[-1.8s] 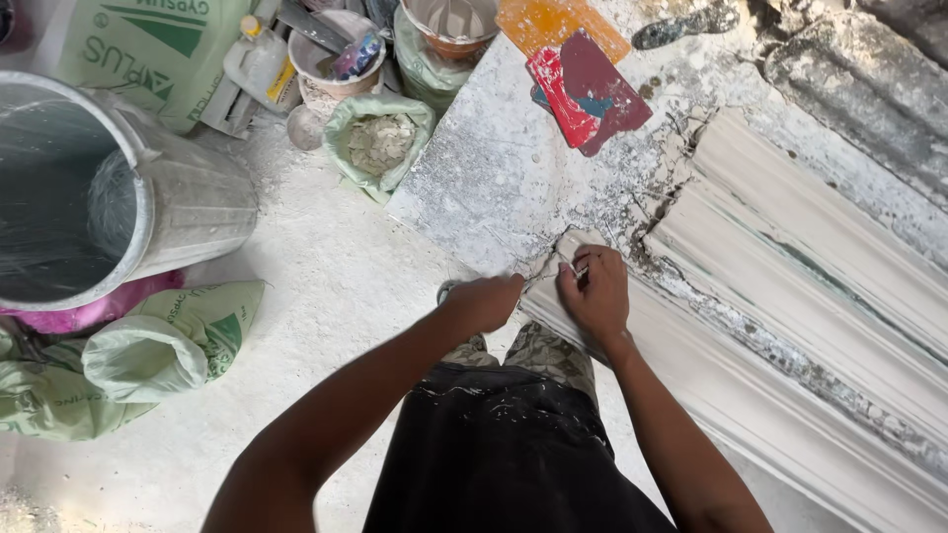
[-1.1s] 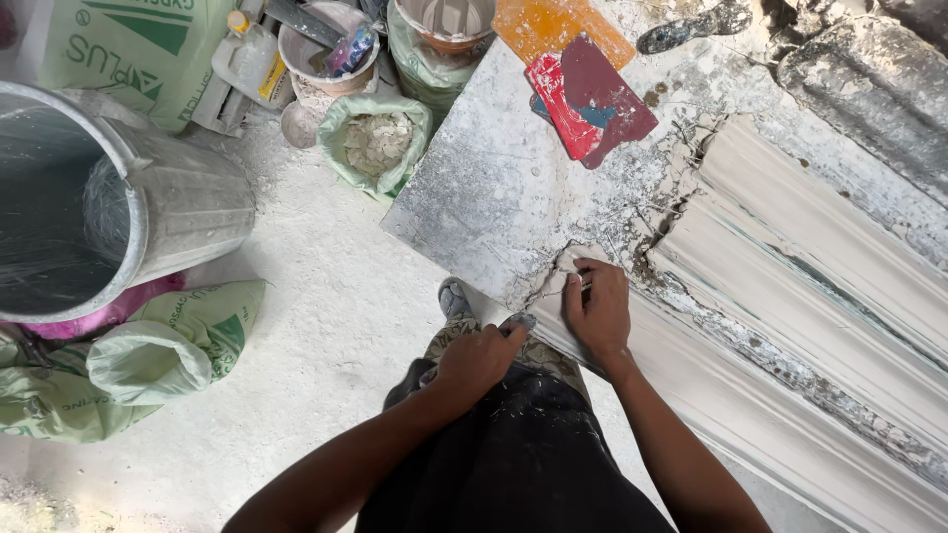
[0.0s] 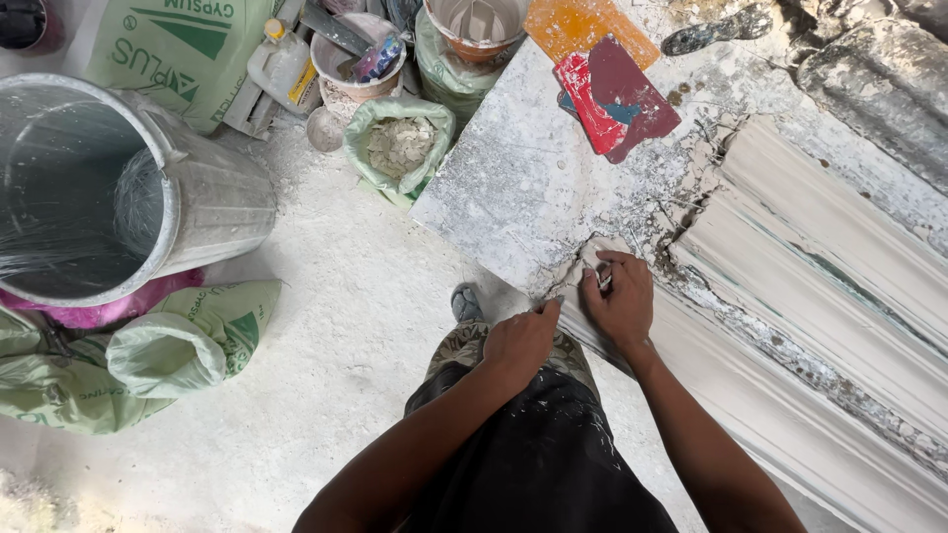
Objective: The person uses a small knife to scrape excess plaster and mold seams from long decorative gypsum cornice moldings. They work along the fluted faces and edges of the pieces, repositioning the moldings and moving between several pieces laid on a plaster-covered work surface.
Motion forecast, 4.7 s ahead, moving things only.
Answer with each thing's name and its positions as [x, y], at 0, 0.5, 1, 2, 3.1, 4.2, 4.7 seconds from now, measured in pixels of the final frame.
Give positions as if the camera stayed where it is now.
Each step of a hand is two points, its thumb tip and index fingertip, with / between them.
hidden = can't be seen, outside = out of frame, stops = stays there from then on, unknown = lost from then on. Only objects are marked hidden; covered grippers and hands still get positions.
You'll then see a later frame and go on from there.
small putty knife with purple and yellow handle: [545, 306] [550, 308] [558, 299] [549, 302] [549, 301] [559, 286] [560, 292]
left hand: [542, 328]/[541, 319] [539, 331]/[538, 318] [549, 319]/[551, 312] [550, 324]/[550, 317] [549, 321]/[548, 312] [560, 307]/[559, 303] [553, 305]/[553, 301]
right hand: [588, 271]/[604, 283] [585, 281]/[570, 274] [597, 273]/[579, 276] [599, 277]/[605, 276] [599, 288]/[609, 289] [596, 280]/[599, 269] [594, 277]/[601, 264]

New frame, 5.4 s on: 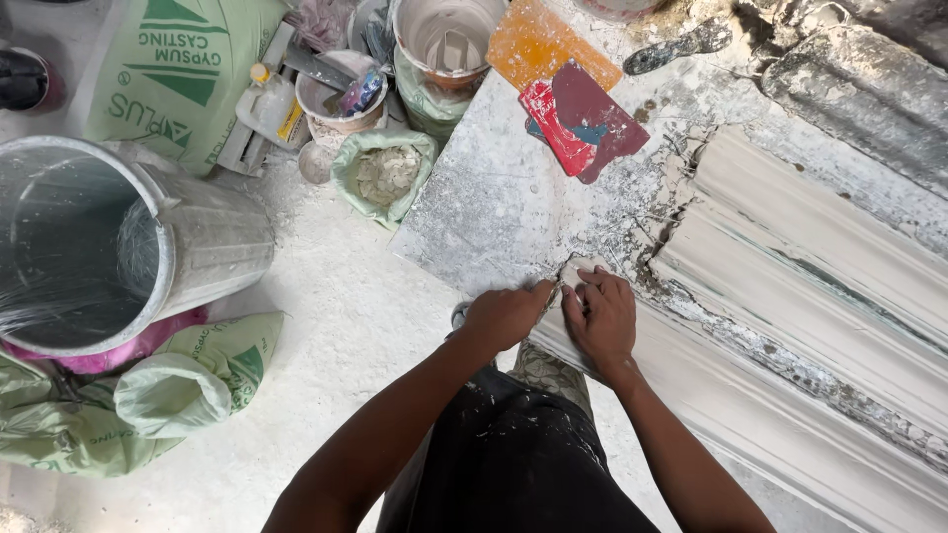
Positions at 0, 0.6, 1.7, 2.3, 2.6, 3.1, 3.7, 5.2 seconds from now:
small putty knife with purple and yellow handle: [539, 290] [543, 289] hidden [634, 256] [617, 269] [636, 254] [643, 236] [646, 227]
left hand: [537, 306]/[538, 298] [539, 313]/[538, 304] [551, 270]/[553, 259] [631, 276]/[625, 264] [619, 280]/[614, 268] [641, 272]/[637, 267] [639, 245]/[631, 245] [634, 237]/[631, 228]
right hand: [566, 291]/[580, 301] [571, 301]/[578, 308] [574, 304]/[585, 313] [650, 224]/[649, 219] [613, 234]/[625, 235] [693, 206]/[680, 224] [691, 233]/[692, 217] [693, 247]/[692, 260]

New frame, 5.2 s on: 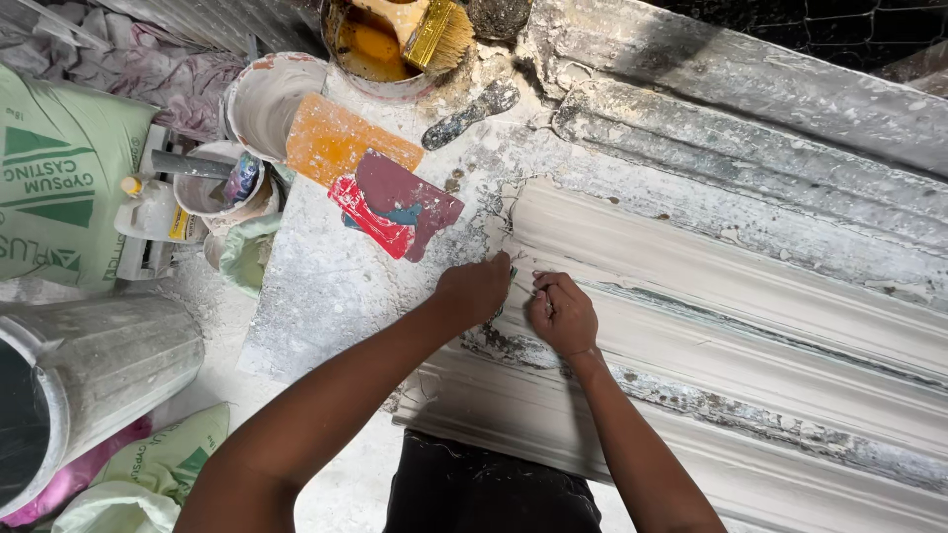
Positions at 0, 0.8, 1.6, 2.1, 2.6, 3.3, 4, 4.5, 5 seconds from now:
small putty knife with purple and yellow handle: [508, 269] [499, 248] [508, 240] [503, 239] [510, 214] hidden hidden [466, 333] [565, 402]
left hand: [498, 282]/[495, 272] [497, 258]/[493, 246] [513, 251]/[510, 249] [511, 248]/[504, 246] [507, 229]/[506, 226] [497, 239]/[494, 248] [522, 199]/[520, 190] [455, 323]/[469, 312] [532, 402]/[516, 382]
right hand: [540, 289]/[543, 301] [554, 218]/[551, 206] [510, 188]/[503, 203] [556, 191]/[573, 202] [547, 202]/[558, 208] [556, 215]/[563, 230] [561, 210]/[567, 224] [602, 188]/[595, 183] [572, 425]/[566, 386]

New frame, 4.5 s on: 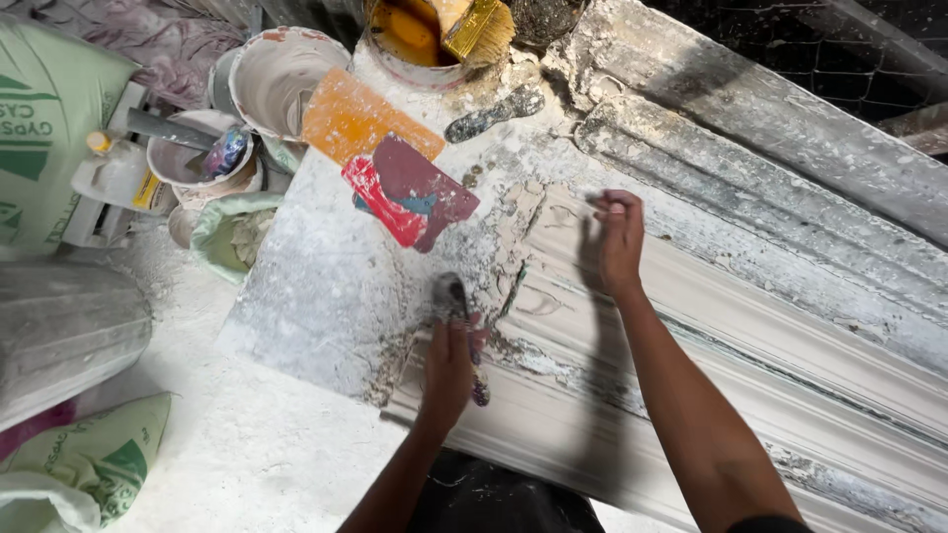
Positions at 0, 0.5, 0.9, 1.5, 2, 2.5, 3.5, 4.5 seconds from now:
small putty knife with purple and yellow handle: [465, 335] [557, 413] [581, 409] [492, 366] [524, 385] [455, 358] [807, 487] outside
left hand: [456, 323]/[469, 315] [525, 410]/[508, 390] [542, 403]/[536, 383] [465, 361]/[456, 345] [525, 415]/[523, 393] [422, 347]/[459, 346] [781, 475]/[801, 472] outside
right hand: [614, 206]/[605, 201] [564, 437]/[559, 397] [589, 430]/[570, 391] [502, 384]/[492, 354] [551, 498]/[569, 443] [713, 520]/outside outside outside

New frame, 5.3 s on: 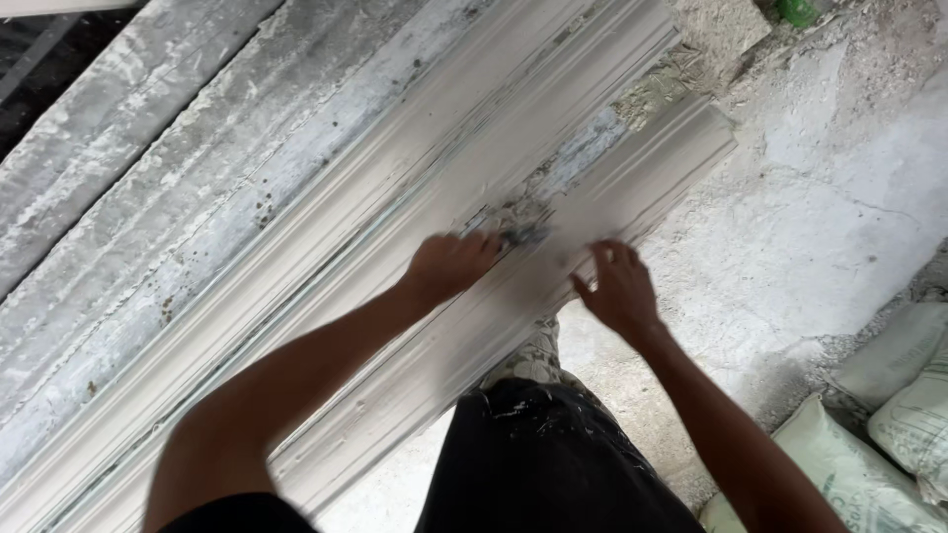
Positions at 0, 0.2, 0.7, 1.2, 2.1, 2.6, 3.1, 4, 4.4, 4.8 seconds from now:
small putty knife with purple and yellow handle: [507, 238] [542, 217] [601, 171] [626, 141] [795, 173] [779, 183] [738, 188] [796, 190] [775, 182] [788, 183]
left hand: [483, 252]/[490, 238] [513, 237]/[518, 219] [576, 189]/[575, 182] [607, 143]/[606, 140] [682, 178]/[677, 173] [612, 163]/[597, 144] stops
right hand: [570, 285]/[591, 247] [632, 216]/[685, 167] [640, 214]/[704, 158] [635, 210]/[700, 153] [801, 191]/[788, 168] [776, 191]/[763, 183] [764, 192]/[750, 184] [787, 199]/[779, 190] [773, 193]/[764, 184] [772, 192]/[763, 180]

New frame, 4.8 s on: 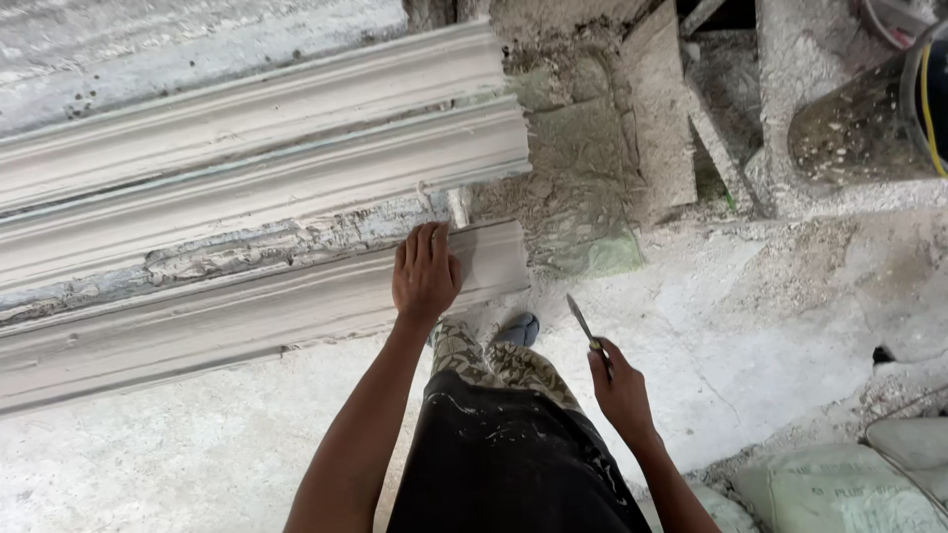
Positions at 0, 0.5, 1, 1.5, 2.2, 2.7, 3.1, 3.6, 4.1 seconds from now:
small putty knife with purple and yellow handle: [594, 342] [546, 298] [566, 263] [594, 248] [599, 184] [561, 161] [558, 167] [573, 135] [547, 85]
left hand: [446, 252]/[443, 224] [448, 252]/[444, 224] [448, 252]/[444, 223] [435, 222]/[420, 197] [412, 138]/[393, 109] [414, 138]/[395, 107] [413, 138]/[397, 109] [425, 143]/[405, 99] [430, 146]/[411, 101]
right hand: [576, 343]/[581, 329] [553, 316]/[556, 302] [566, 279]/[571, 262] [589, 256]/[593, 246] [585, 195]/[589, 188] [570, 162]/[573, 152] [570, 175]/[575, 173] [560, 147]/[565, 134] [552, 96]/[556, 96]

